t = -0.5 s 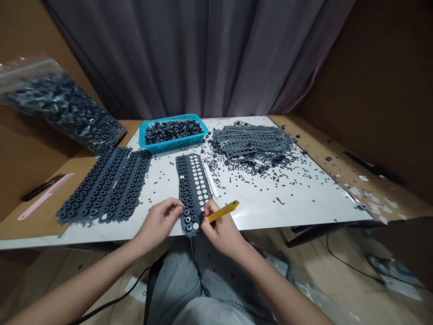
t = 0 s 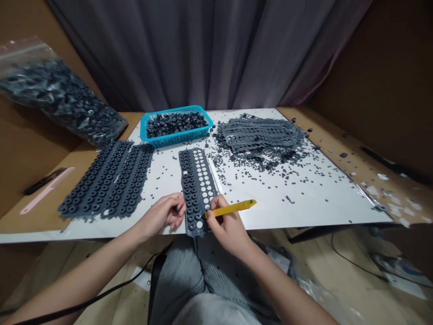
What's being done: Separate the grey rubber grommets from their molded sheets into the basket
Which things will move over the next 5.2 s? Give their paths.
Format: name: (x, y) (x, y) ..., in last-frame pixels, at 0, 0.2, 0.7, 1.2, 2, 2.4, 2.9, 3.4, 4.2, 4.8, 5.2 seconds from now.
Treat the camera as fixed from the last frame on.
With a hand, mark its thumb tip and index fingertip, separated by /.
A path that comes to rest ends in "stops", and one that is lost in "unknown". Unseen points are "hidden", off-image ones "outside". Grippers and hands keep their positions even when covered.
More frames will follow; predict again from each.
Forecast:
yellow utility knife: (231, 209) (226, 213) (230, 207) (232, 202) (227, 209) (234, 199) (222, 197) (226, 197) (224, 195) (226, 197) (227, 200)
handful of grey rubber grommets: (175, 211) hidden hidden hidden hidden (171, 191) hidden hidden hidden (182, 186) (173, 182)
left hand: (185, 199)/(182, 209) (196, 204)/(197, 209) (200, 213)/(200, 220) (191, 203)/(197, 203) (196, 210)/(197, 215) (185, 190)/(186, 190) (198, 206)/(199, 204) (192, 192)/(193, 196) (197, 198)/(198, 200) (193, 187)/(193, 189) (188, 181)/(187, 184)
right hand: (210, 212)/(211, 212) (209, 214)/(208, 213) (211, 213)/(210, 211) (210, 204)/(213, 204) (209, 208)/(209, 207) (209, 202)/(212, 202) (207, 201)/(207, 200) (209, 200)/(210, 201) (207, 195)/(209, 196) stops

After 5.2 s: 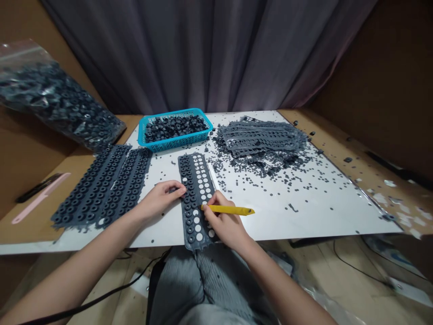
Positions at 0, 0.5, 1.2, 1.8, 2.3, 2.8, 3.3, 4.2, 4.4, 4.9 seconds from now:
yellow utility knife: (227, 209) (224, 199) (225, 195) (224, 195) (224, 197) (225, 198) (225, 199) (225, 199) (230, 196) (221, 185)
handful of grey rubber grommets: (171, 190) hidden hidden hidden hidden (178, 171) (177, 157) hidden hidden hidden
left hand: (187, 189)/(186, 192) (183, 189)/(188, 189) (194, 201)/(195, 201) (192, 189)/(193, 194) (181, 166)/(187, 165) (178, 162)/(187, 162) (174, 151)/(181, 148) (161, 110)/(160, 107) (178, 159)/(179, 160) (193, 194)/(194, 191)
right hand: (207, 204)/(211, 208) (204, 195)/(208, 199) (206, 196)/(210, 198) (206, 196)/(211, 197) (206, 196)/(211, 199) (205, 196)/(210, 200) (206, 196)/(210, 201) (206, 196)/(210, 201) (209, 191)/(213, 196) (204, 189)/(207, 190)

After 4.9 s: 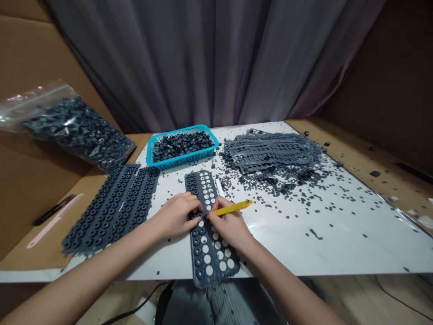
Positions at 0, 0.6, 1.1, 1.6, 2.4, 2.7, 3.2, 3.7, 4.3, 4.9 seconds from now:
yellow utility knife: (230, 209) (228, 207) (231, 205) (226, 201) (225, 199) (225, 192) (223, 190) (224, 190) (230, 203) (240, 198)
handful of grey rubber grommets: hidden hidden hidden hidden hidden (179, 195) (175, 190) (172, 185) (187, 198) (193, 205)
left hand: (200, 218)/(201, 214) (200, 215)/(198, 219) (185, 193)/(187, 194) (186, 199)/(189, 199) (189, 191)/(190, 193) (190, 193)/(195, 196) (199, 205)/(200, 206) (186, 184)/(187, 186) (192, 184)/(198, 194) (191, 185)/(207, 192)
right hand: (212, 213)/(215, 214) (213, 213)/(216, 213) (212, 209)/(215, 210) (210, 205)/(213, 207) (211, 206)/(214, 206) (209, 198)/(212, 199) (209, 198)/(212, 198) (208, 198)/(212, 198) (208, 183)/(208, 185) (219, 180)/(227, 176)

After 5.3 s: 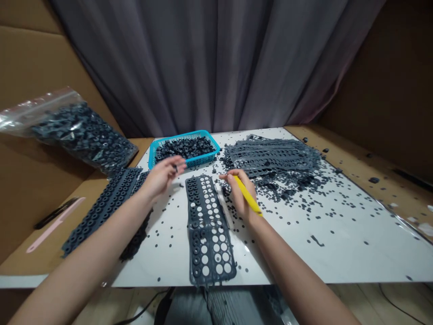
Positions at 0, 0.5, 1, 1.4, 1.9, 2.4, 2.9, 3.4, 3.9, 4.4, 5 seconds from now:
yellow utility knife: (246, 194) (220, 183) (213, 182) (221, 185) (220, 182) (219, 181) (217, 185) (219, 184) (219, 180) (215, 177) (217, 184)
left hand: (177, 171)/(183, 157) (175, 160)/(176, 150) (197, 205)/(201, 204) (198, 205)/(204, 202) (198, 203)/(201, 208) (182, 186)/(181, 187) (187, 189)/(189, 188) (198, 197)/(197, 200) (186, 177)/(186, 178) (188, 177)/(190, 182) (199, 193)/(200, 198)
right hand: (228, 176)/(225, 173) (207, 191)/(208, 197) (204, 192)/(207, 198) (207, 194)/(207, 199) (206, 191)/(209, 198) (206, 190)/(208, 197) (206, 191)/(206, 196) (205, 191)/(206, 196) (206, 188)/(206, 193) stops

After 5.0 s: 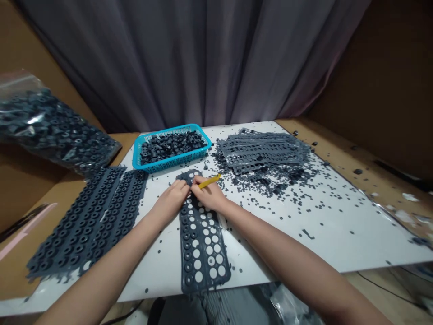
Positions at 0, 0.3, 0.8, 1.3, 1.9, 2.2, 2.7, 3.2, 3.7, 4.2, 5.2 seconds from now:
yellow utility knife: (209, 181) (208, 179) (210, 175) (208, 174) (209, 176) (210, 178) (208, 196) (227, 175) (205, 164) (204, 164) (205, 161)
handful of grey rubber grommets: hidden (162, 177) (172, 183) (180, 186) (168, 177) (171, 181) (177, 188) (170, 184) (167, 180) (173, 181) hidden
left hand: (190, 192)/(191, 197) (178, 177)/(179, 178) (178, 176)/(179, 179) (188, 189)/(191, 185) (179, 175)/(180, 176) (180, 173)/(183, 172) (184, 176)/(190, 179) (175, 175)/(179, 173) (179, 177)/(179, 178) (180, 182)/(182, 181) (187, 179)/(189, 184)
right hand: (194, 186)/(194, 190) (194, 185)/(195, 190) (197, 180)/(198, 182) (197, 182)/(199, 183) (197, 181)/(199, 183) (197, 181)/(199, 184) (187, 185)/(190, 181) (216, 167)/(216, 163) (195, 170)/(189, 178) stops

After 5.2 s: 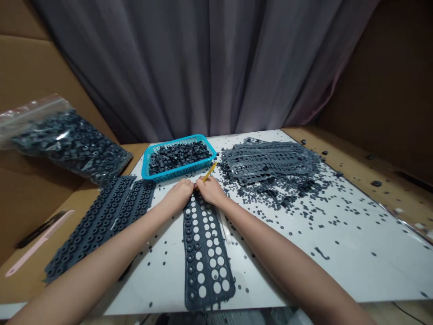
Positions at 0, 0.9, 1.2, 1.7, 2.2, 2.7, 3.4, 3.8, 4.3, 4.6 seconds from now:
handful of grey rubber grommets: hidden (179, 184) (181, 190) (183, 201) (187, 215) (184, 215) (169, 187) hidden hidden hidden
left hand: (193, 189)/(194, 195) (189, 183)/(191, 184) (193, 188)/(193, 189) (184, 183)/(187, 184) (185, 206)/(190, 204) (179, 209)/(186, 198) (161, 181)/(170, 171) (167, 124)/(172, 126) (180, 170)/(182, 168) (184, 190)/(187, 187)
right hand: (199, 181)/(197, 190) (200, 181)/(196, 187) (199, 181)/(197, 188) (199, 182)/(196, 188) (198, 182)/(196, 188) (198, 181)/(196, 188) (198, 182)/(196, 188) (198, 182)/(197, 188) (200, 179)/(196, 185) (198, 178)/(194, 179)

